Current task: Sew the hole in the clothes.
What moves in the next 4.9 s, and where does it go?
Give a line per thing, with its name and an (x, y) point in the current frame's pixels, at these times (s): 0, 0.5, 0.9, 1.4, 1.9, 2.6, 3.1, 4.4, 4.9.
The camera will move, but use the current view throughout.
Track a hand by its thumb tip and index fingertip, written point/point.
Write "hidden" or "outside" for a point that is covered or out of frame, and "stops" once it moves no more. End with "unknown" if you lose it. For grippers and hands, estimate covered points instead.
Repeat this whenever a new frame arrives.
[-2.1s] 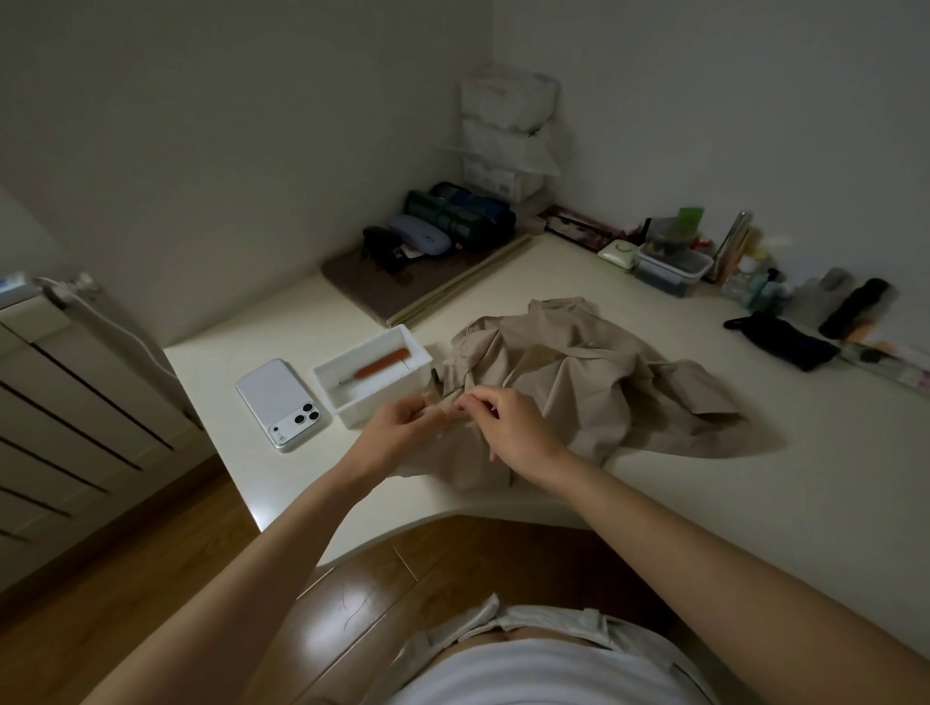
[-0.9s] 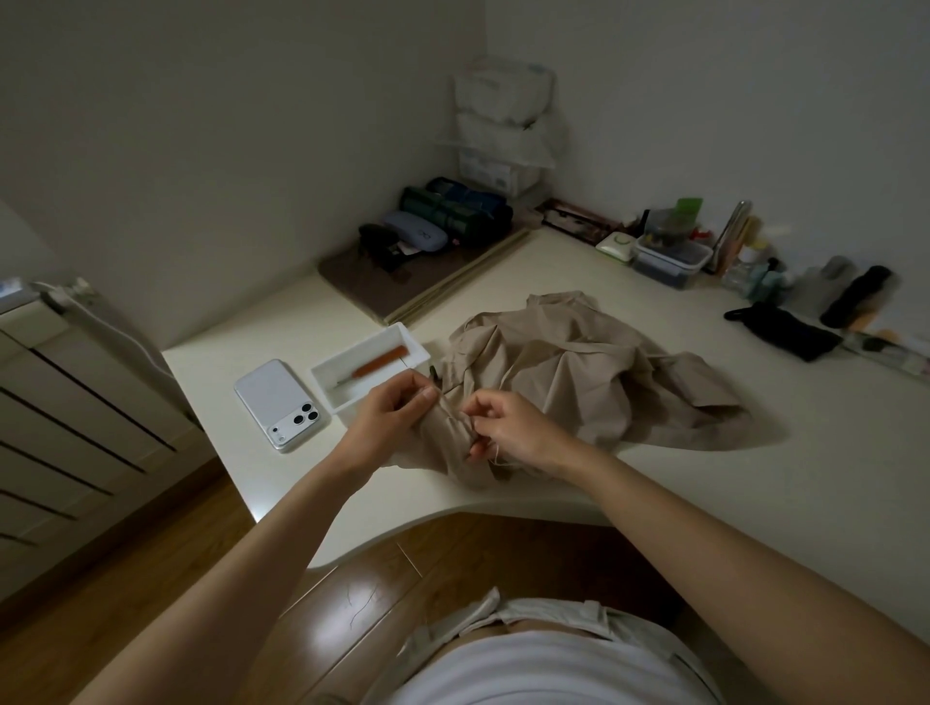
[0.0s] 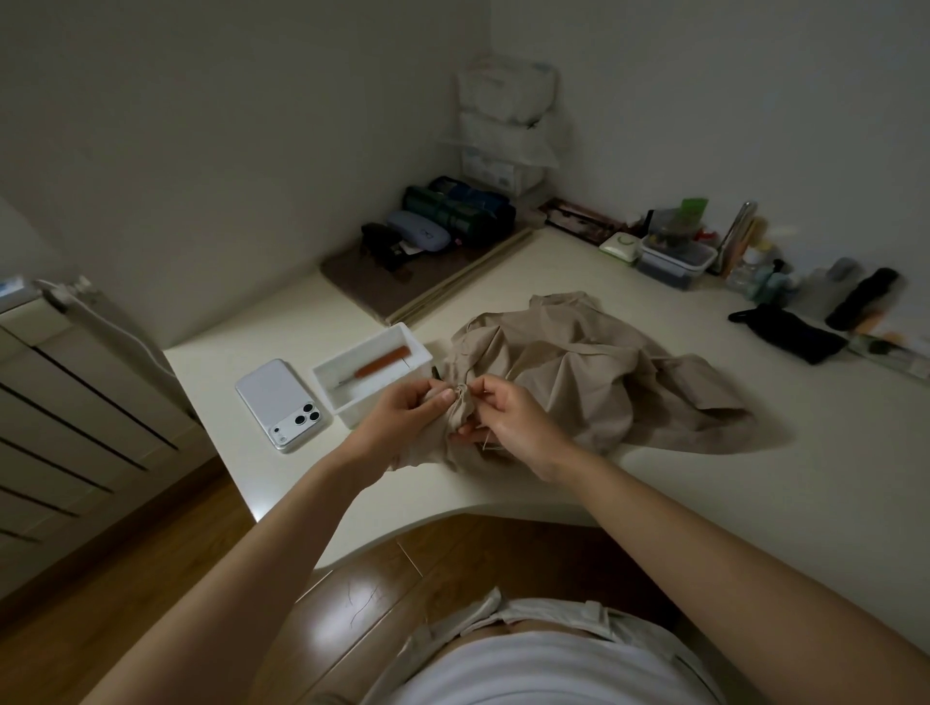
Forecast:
sewing needle with thread: (466, 388) (465, 391) (455, 389) (443, 367) (471, 400) (469, 391) (486, 425) (485, 454) (451, 390)
left hand: (452, 393)/(460, 404) (452, 390)/(462, 402) (453, 393)/(460, 412) (455, 401)/(457, 412) (428, 392)/(426, 404) (428, 398)/(428, 408) (415, 392)/(413, 407) (426, 386)/(428, 394) (448, 394)/(451, 400)
right hand: (464, 400)/(447, 396) (470, 400)/(464, 395) (461, 384)/(450, 384) (457, 358)/(440, 357) (468, 397)/(472, 398) (472, 389)/(475, 403) (486, 416)/(488, 432) (480, 470)/(478, 478) (449, 389)/(443, 388)

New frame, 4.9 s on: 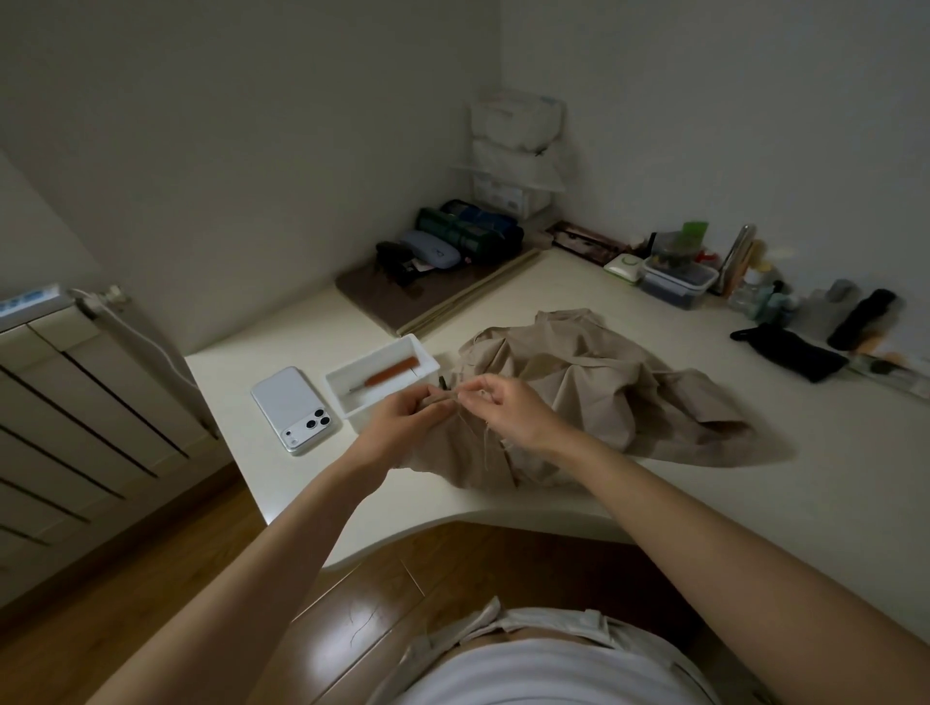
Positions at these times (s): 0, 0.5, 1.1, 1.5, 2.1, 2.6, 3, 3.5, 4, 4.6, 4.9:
sewing needle with thread: (456, 392) (467, 406) (478, 407) (487, 413) (491, 401) (478, 395) (478, 400) (476, 400) (475, 410) (500, 401) (483, 407)
left hand: (454, 396)/(456, 403) (437, 399)/(432, 403) (437, 402)/(439, 422) (449, 420)/(443, 435) (444, 394)/(444, 406) (443, 386)/(443, 396) (441, 398)/(458, 413) (448, 402)/(456, 407) (463, 399)/(446, 386) (450, 409)/(461, 417) (440, 402)/(459, 409)
right hand: (455, 392)/(449, 391) (461, 405)/(470, 421) (475, 404)/(482, 421) (482, 415)/(487, 430) (487, 398)/(493, 412) (474, 400)/(479, 419) (480, 404)/(473, 406) (481, 402)/(479, 409) (477, 414)/(476, 424) (503, 394)/(492, 404) (500, 411)/(479, 399)

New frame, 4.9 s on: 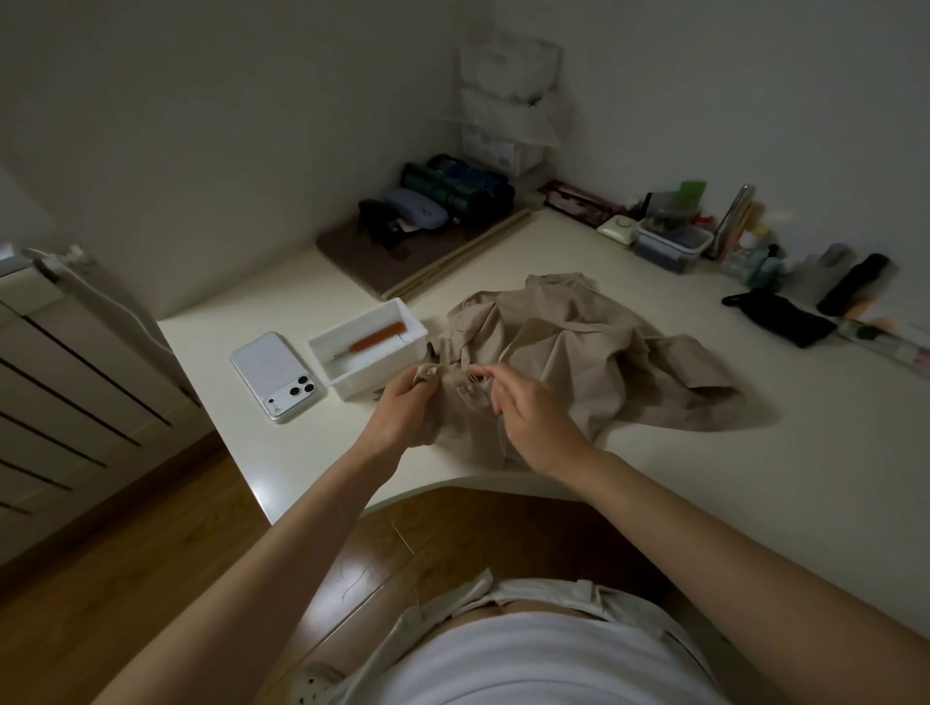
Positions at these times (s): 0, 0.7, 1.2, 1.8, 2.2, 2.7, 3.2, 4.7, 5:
sewing needle with thread: (474, 374) (472, 379) (474, 371) (474, 366) (481, 364) (477, 367) (470, 350) (512, 325) (544, 357)
left hand: (429, 369)/(449, 376) (434, 355)/(441, 369) (458, 383)/(466, 368) (455, 361)/(458, 363) (465, 368)/(471, 369) (469, 373)/(476, 375) (468, 375)/(480, 369) (436, 387)/(448, 399) (418, 377)/(434, 393)
right hand: (491, 378)/(469, 366) (472, 382)/(471, 384) (472, 364)/(467, 364) (472, 374)/(465, 375) (477, 363)/(471, 377) (480, 364)/(471, 378) (473, 345)/(466, 350) (516, 320)/(513, 336) (529, 365)/(529, 377)

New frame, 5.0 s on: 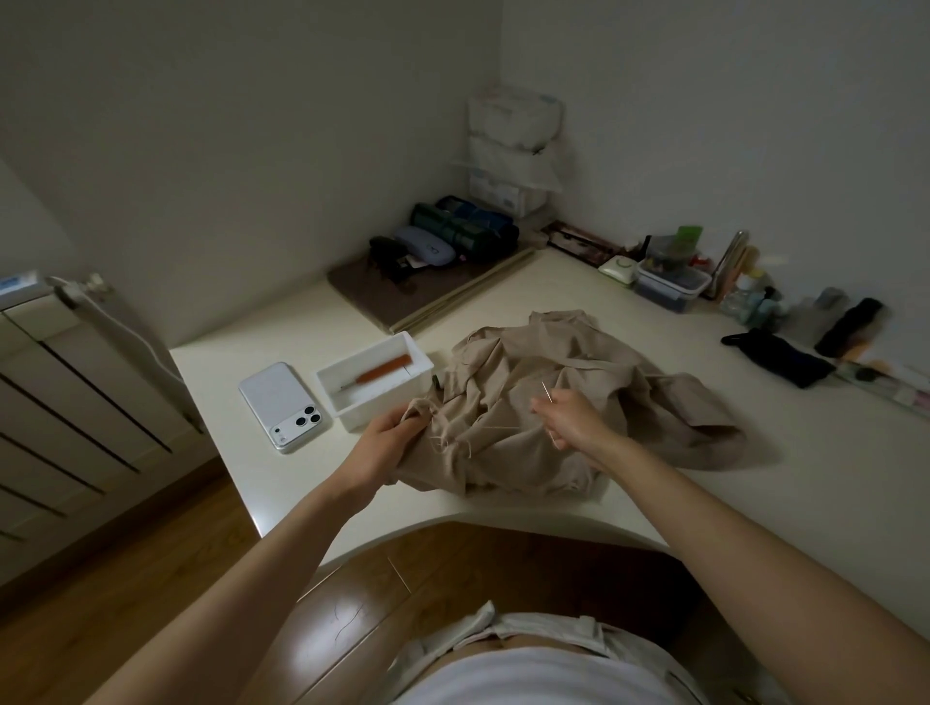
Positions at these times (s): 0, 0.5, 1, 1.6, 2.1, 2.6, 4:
sewing needle with thread: (548, 392) (479, 407) (492, 407) (518, 410) (479, 409) stops
left hand: (425, 410)/(439, 426) (433, 408)/(448, 423) (436, 405)/(455, 417) (450, 405)/(469, 419) (448, 405)/(455, 410) (453, 411)/(454, 399) (449, 390)/(450, 400)
right hand: (533, 401)/(533, 412) (496, 398)/(472, 407) (495, 398)/(492, 423) (535, 399)/(514, 409) (489, 394)/(472, 403) (495, 400)/(477, 413) (483, 415)/(469, 413)

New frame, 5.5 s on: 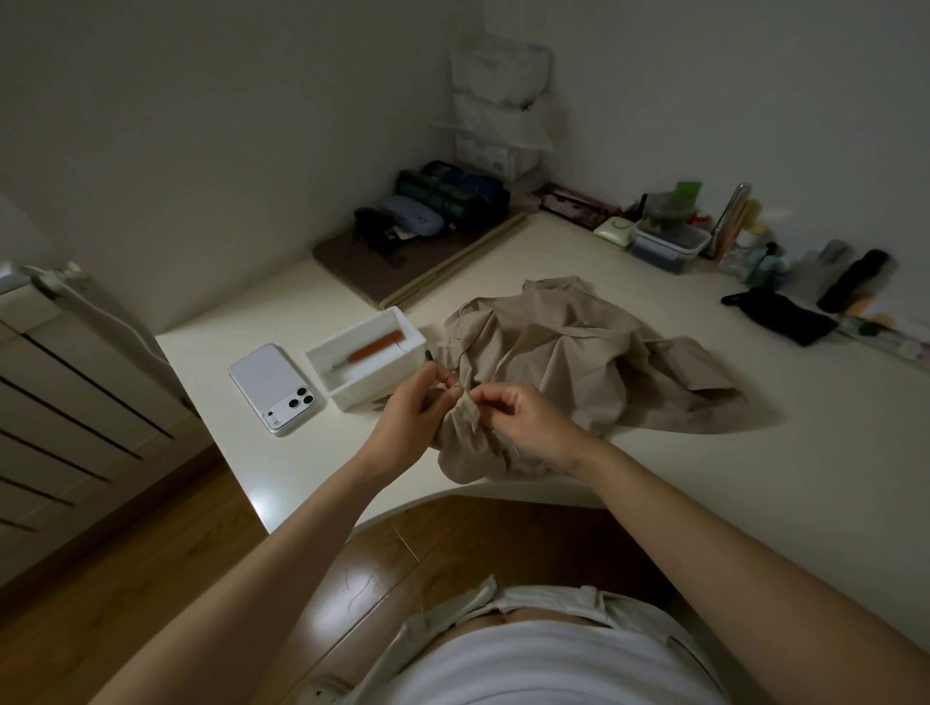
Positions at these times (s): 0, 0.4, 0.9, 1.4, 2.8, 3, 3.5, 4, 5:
sewing needle with thread: (471, 395) (475, 385) (476, 392) (478, 391) (464, 381) (450, 376) (451, 403) (478, 335) (598, 362)
left hand: (455, 386)/(458, 392) (458, 384)/(469, 388) (463, 403)/(458, 424) (462, 396)/(473, 408) (461, 388)/(455, 415) (459, 381)/(461, 408) (453, 380)/(459, 404) (443, 394)/(440, 400) (443, 302)/(466, 324)
right hand: (466, 407)/(444, 400) (468, 407)/(447, 393) (470, 415)/(455, 405) (472, 408)/(458, 399) (482, 384)/(475, 366) (462, 387)/(452, 370) (457, 410)/(449, 396) (481, 341)/(460, 344) (604, 368)/(585, 379)

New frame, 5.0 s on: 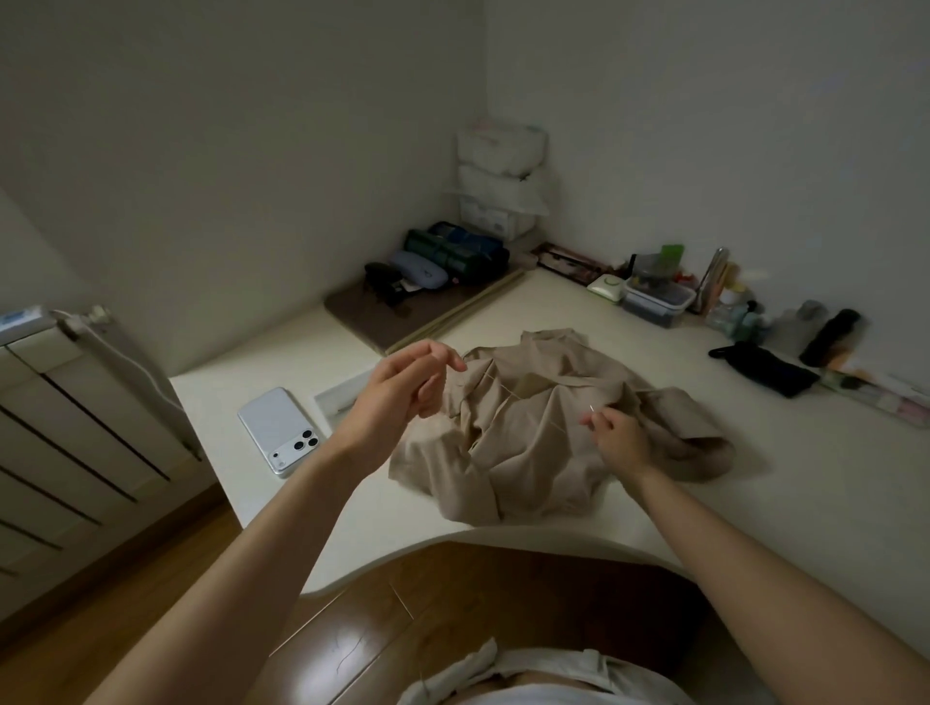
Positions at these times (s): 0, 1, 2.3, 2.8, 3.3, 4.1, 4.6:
sewing needle with thread: (591, 410) (510, 397) (456, 455) (465, 441) (459, 429) (474, 408) (464, 430)
left hand: (446, 352)/(466, 373) (450, 441)/(467, 482) (458, 461)/(454, 450) (452, 442)/(446, 443) (444, 425)/(456, 416) (443, 419)/(442, 428) (437, 412)/(439, 418)
right hand: (597, 416)/(579, 426) (509, 391)/(502, 412) (460, 456)/(461, 458) (464, 443)/(467, 446) (465, 437)/(461, 438) (488, 409)/(471, 398) (464, 429)/(465, 437)

